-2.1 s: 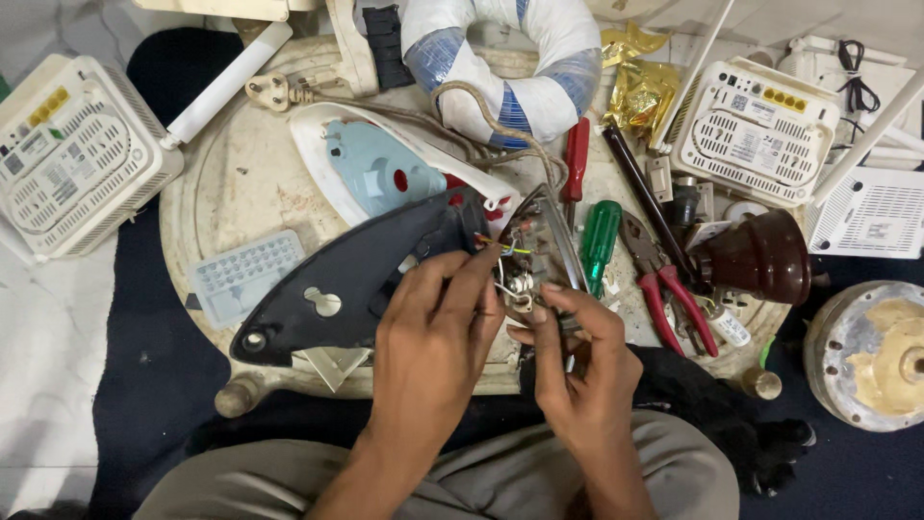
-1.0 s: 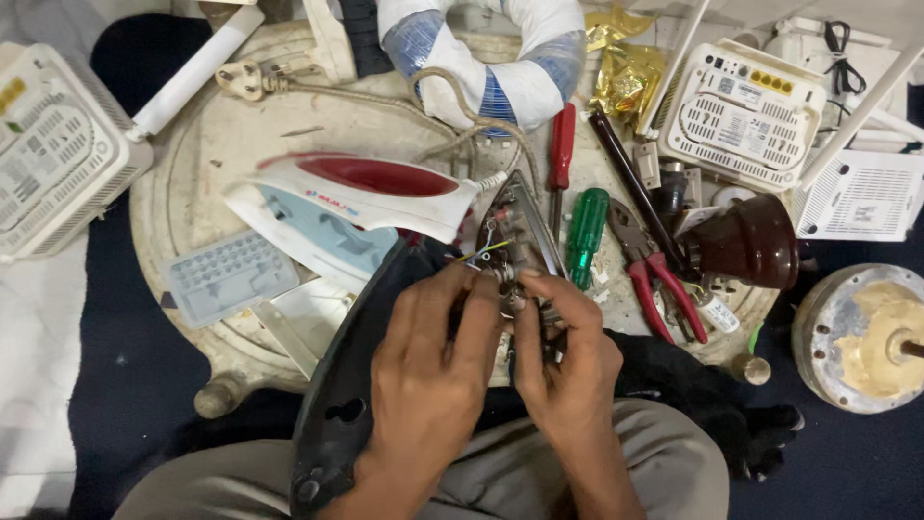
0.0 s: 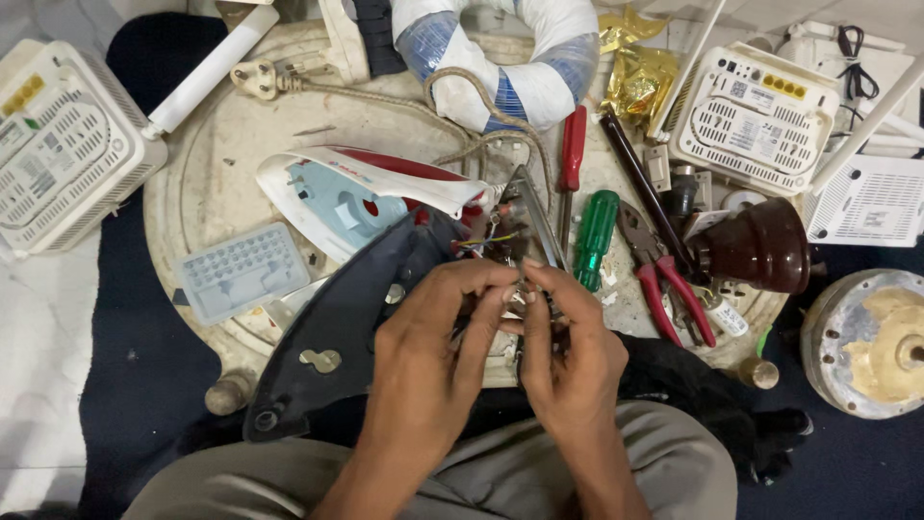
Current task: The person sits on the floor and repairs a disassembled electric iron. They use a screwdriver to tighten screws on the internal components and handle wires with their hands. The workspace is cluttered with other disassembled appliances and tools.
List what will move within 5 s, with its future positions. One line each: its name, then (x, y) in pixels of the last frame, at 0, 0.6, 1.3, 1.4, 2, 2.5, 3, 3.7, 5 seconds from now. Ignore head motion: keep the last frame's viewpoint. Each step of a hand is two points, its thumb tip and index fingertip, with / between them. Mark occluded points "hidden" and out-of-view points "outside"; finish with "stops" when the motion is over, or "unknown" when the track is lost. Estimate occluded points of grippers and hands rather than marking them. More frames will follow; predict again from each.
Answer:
left hand: (497, 295)/(497, 269) (500, 284)/(507, 261) (515, 295)/(514, 269) (517, 291)/(514, 267) (506, 286)/(516, 268) (512, 284)/(522, 266) (506, 289)/(518, 265) (505, 287)/(509, 266) (508, 297)/(513, 273)

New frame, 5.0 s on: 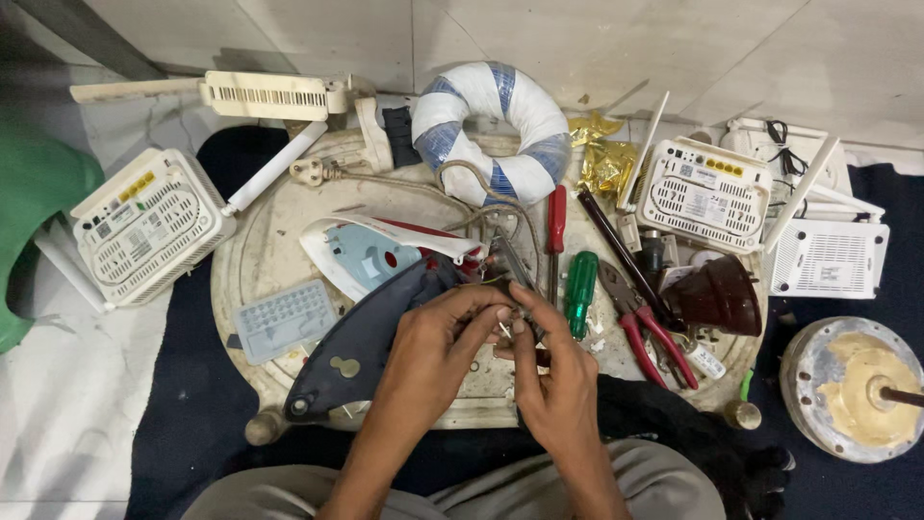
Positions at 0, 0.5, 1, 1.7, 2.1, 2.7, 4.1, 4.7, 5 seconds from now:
right hand: (520, 325)/(520, 285) (520, 325)/(522, 284) (521, 325)/(522, 287) (510, 341)/(525, 285) (508, 342)/(531, 288) (508, 344)/(528, 289) (512, 336)/(528, 292) stops

